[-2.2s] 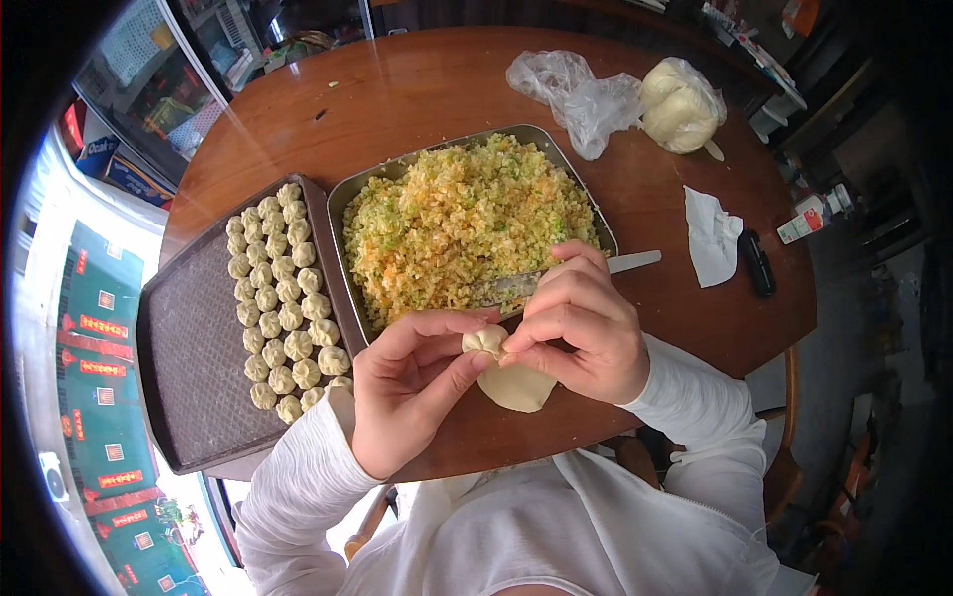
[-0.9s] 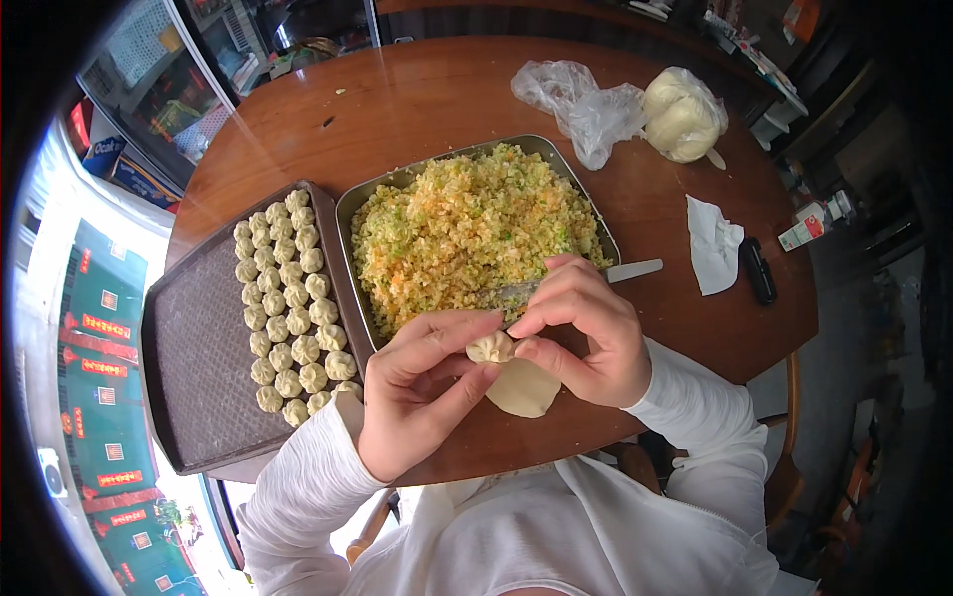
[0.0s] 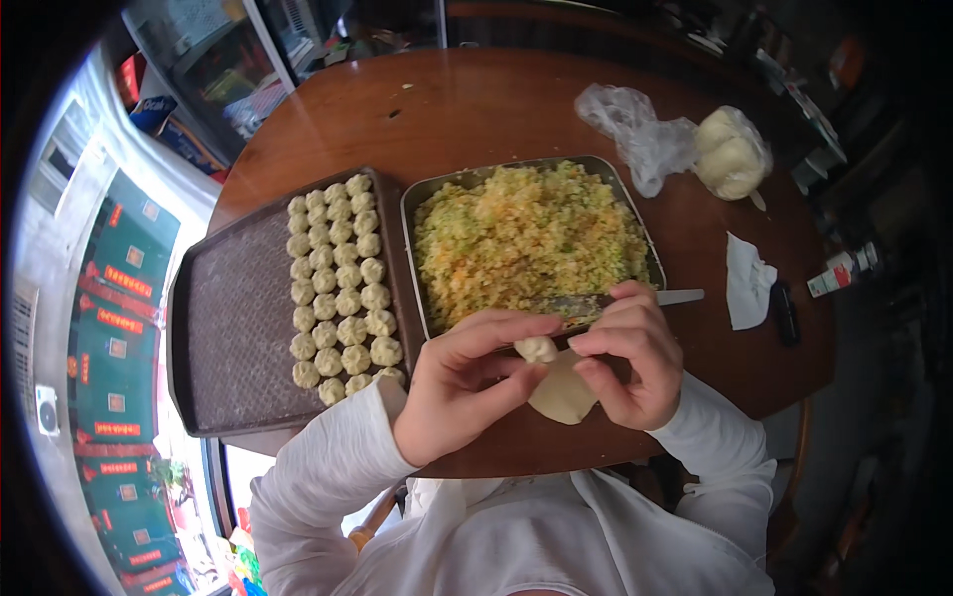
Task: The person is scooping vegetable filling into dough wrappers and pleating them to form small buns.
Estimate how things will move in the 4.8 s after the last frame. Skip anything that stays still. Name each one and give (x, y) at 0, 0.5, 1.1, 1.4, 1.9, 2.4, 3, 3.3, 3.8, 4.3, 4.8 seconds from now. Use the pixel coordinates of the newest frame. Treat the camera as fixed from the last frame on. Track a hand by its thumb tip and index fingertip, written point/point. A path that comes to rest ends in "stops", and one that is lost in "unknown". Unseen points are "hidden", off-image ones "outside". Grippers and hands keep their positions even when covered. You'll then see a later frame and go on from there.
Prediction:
small pleated bun: (536, 349) (540, 366) (552, 390) (552, 390) (563, 376) (558, 377) (550, 379) (553, 379) (551, 380) (556, 384) (531, 351)
left hand: (534, 373)/(556, 323) (548, 390)/(535, 291) (552, 408)/(544, 309) (558, 410)/(550, 310) (547, 393)/(535, 298) (549, 394)/(541, 306) (547, 395)/(539, 305) (548, 397)/(538, 304) (549, 400)/(538, 305) (553, 402)/(539, 308) (524, 361)/(522, 320)
right hand: (580, 361)/(578, 340) (551, 390)/(535, 334) (540, 403)/(531, 377) (540, 403)/(533, 382) (540, 395)/(552, 357) (536, 393)/(543, 362) (537, 400)/(541, 366) (538, 401)/(541, 367) (539, 398)/(543, 368) (537, 400)/(552, 372) (611, 337)/(604, 327)

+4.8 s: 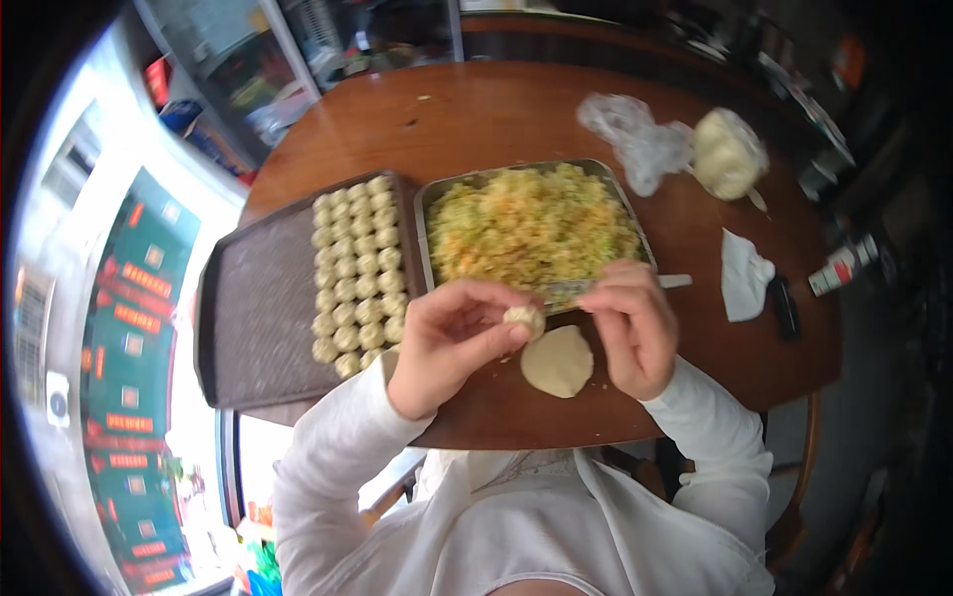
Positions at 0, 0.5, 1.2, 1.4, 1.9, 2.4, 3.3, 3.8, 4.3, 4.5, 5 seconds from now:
small pleated bun: (523, 320) (290, 350) (325, 369) stops
round dough wrapper: (558, 362) (558, 362) (558, 362) (558, 362) (549, 365) (553, 365) (563, 355) (566, 333) (573, 337) (589, 365) (581, 367)
metal spreading knife: (599, 286) (599, 286) (599, 286) (599, 286) (599, 286) (599, 286) (599, 286) (599, 286) (621, 289) (615, 291) (591, 267)
left hand: (517, 331)/(516, 296) (302, 366)/(283, 342) (318, 378)/(309, 363) (323, 376)/(310, 357) (318, 370)/(307, 353) (323, 364)/(309, 342) (535, 371)/(538, 339) (571, 350)/(575, 312) (568, 343)/(590, 331) (579, 367)/(609, 354) (558, 355)/(597, 351)
right hand: (597, 312)/(588, 301) (572, 334)/(559, 334) (557, 341)/(552, 336) (549, 359)/(548, 347) (549, 400)/(547, 376) (568, 402)/(561, 375) (571, 363)/(573, 329) (587, 321)/(591, 310) (672, 297)/(675, 265) (664, 293)/(666, 264) (652, 294)/(639, 281)

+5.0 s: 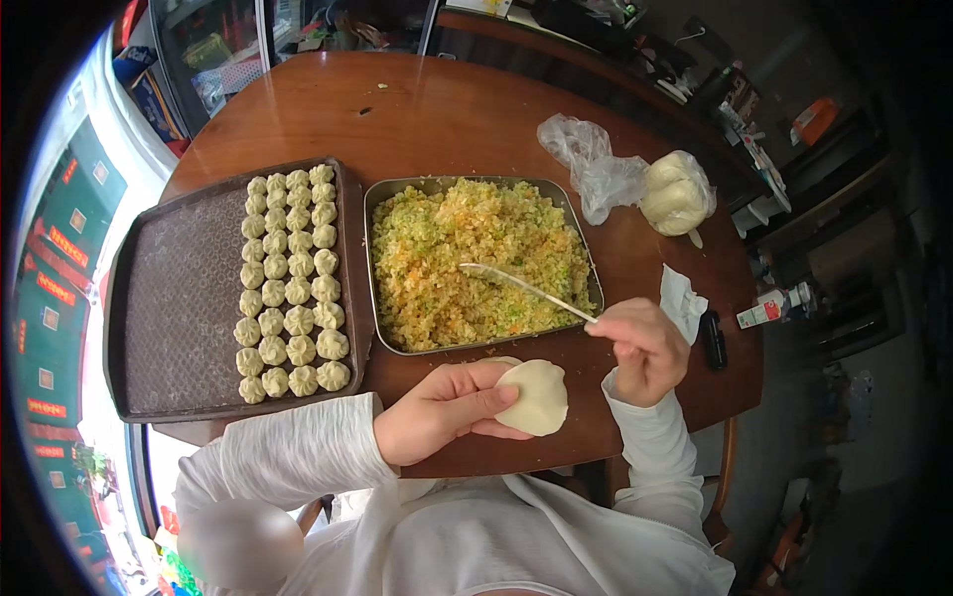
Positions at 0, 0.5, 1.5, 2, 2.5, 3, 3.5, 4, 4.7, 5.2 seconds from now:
round dough wrapper: (532, 396) (499, 383) (508, 396) (498, 351) (466, 294) (441, 272) (448, 278) (424, 267) (411, 260) (438, 277)
metal spreading knife: (543, 294) (555, 309) (552, 303) (574, 279) (560, 292) (533, 321) (562, 279) (564, 311) (563, 291) (543, 286)
left hand: (514, 386)/(549, 381) (489, 376)/(520, 366) (498, 399)/(528, 374) (480, 382)/(506, 330) (437, 305)/(471, 281) (417, 280)/(451, 254) (427, 287)/(455, 262) (409, 279)/(427, 250) (404, 280)/(412, 237) (425, 298)/(440, 257)
right hand: (615, 331)/(604, 318) (616, 314)/(602, 306) (619, 278)/(595, 282) (669, 263)/(645, 260) (679, 346)/(652, 326) (569, 400)/(576, 397) (614, 374)/(618, 356) (637, 329)/(623, 317) (651, 272)/(628, 272) (656, 341)/(639, 321)

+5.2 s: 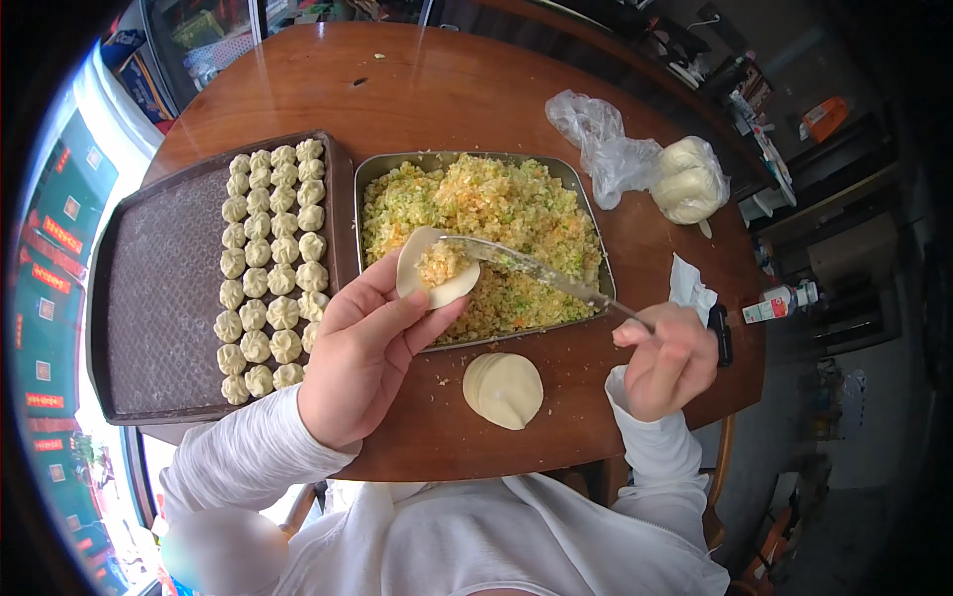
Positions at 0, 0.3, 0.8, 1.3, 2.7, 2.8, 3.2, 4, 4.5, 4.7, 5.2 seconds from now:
round dough wrapper: (438, 267) (438, 266) (434, 263) (437, 266) (421, 257) (424, 258) (442, 272) (495, 348) (496, 355) stops
metal spreading knife: (555, 279) (544, 291) (590, 291) (673, 300) (602, 276) (616, 279) (618, 285) (606, 290) stops
left hand: (422, 290)/(439, 243) (419, 283)/(442, 244) (407, 277)/(435, 239) (402, 277)/(435, 241) (373, 267)/(416, 230) (383, 267)/(419, 232) (403, 284)/(435, 248) (473, 356)/(504, 326) (478, 362)/(508, 336) stops
right hand: (677, 346)/(659, 323) (639, 395)/(635, 371) (702, 341)/(677, 316) (776, 320)/(740, 311) (709, 289)/(678, 289) (713, 278)/(685, 281) (695, 265)/(670, 274) (544, 373)/(550, 360) (556, 373)/(547, 351) (548, 386)/(541, 358) (561, 402)/(547, 363)

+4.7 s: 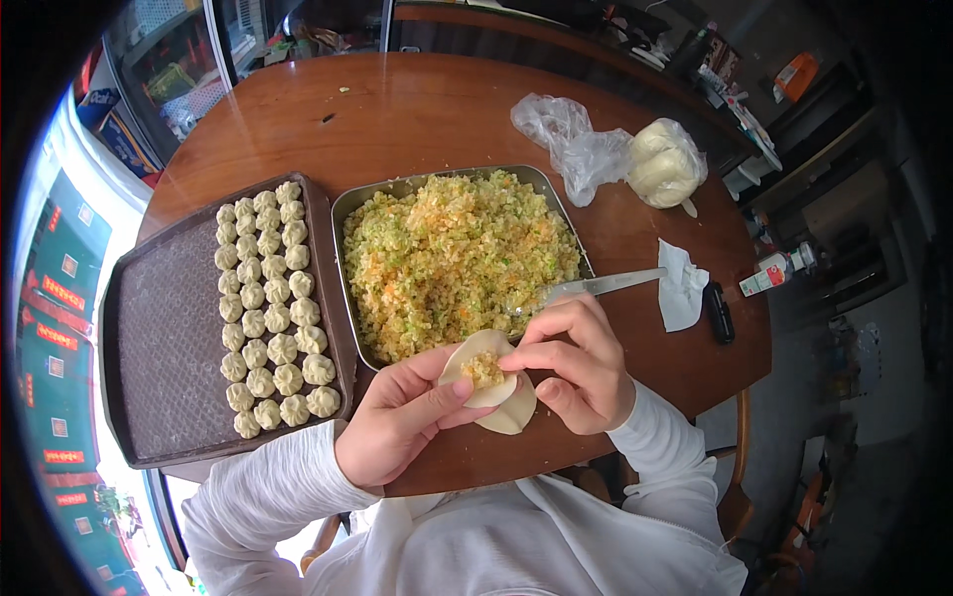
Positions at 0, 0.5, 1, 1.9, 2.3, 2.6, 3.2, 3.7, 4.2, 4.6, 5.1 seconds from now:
round dough wrapper: (479, 368) (480, 371) (481, 374) (478, 378) (481, 381) (479, 379) (472, 378) (472, 379) (471, 379) (467, 383) (466, 388)
left hand: (464, 377)/(493, 347) (464, 378)/(493, 348) (467, 378)/(492, 346) (478, 389)/(497, 351) (480, 394)/(500, 356) (474, 386)/(497, 350) stops
right hand: (531, 389)/(523, 363) (544, 403)/(531, 367) (536, 406)/(520, 368) (542, 370)/(527, 363) (556, 346)/(531, 348) (519, 357)/(521, 345) (510, 377)/(508, 364) (509, 375)/(498, 360) (505, 371)/(502, 361) (499, 380)/(499, 367) (500, 376)/(505, 359)

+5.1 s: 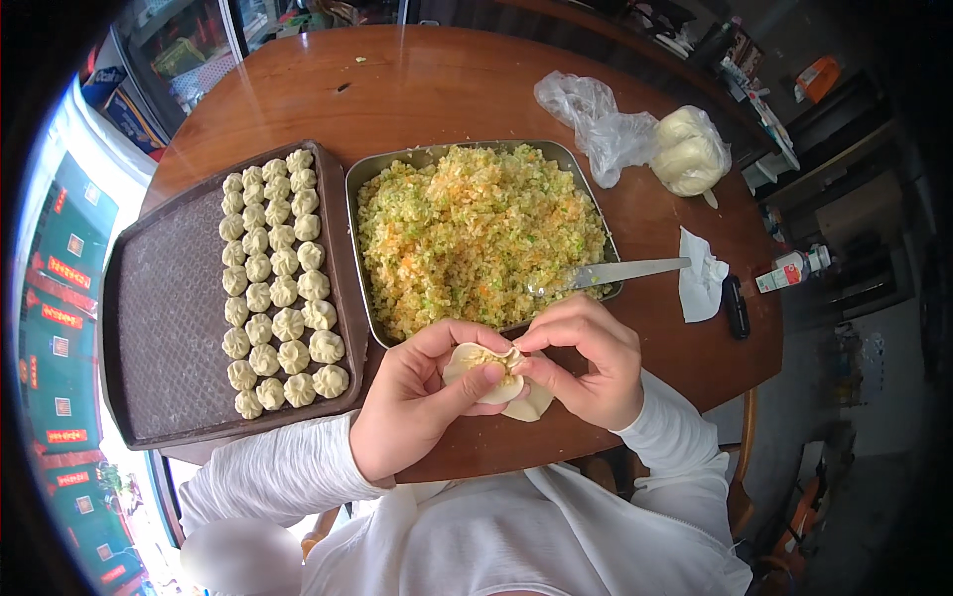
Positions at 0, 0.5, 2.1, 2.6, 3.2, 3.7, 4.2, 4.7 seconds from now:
left hand: (496, 371)/(504, 345) (493, 367)/(484, 334) (491, 373)/(500, 356) (485, 370)/(485, 340) (488, 367)/(496, 348) (490, 367)/(493, 348) (490, 381)/(490, 351) (482, 366)/(481, 343)
right hand: (522, 360)/(529, 342) (521, 363)/(528, 354) (520, 370)/(528, 355) (521, 361)/(529, 354) (517, 373)/(528, 355) (520, 365)/(527, 354) (518, 366)/(527, 361) (517, 366)/(521, 356)

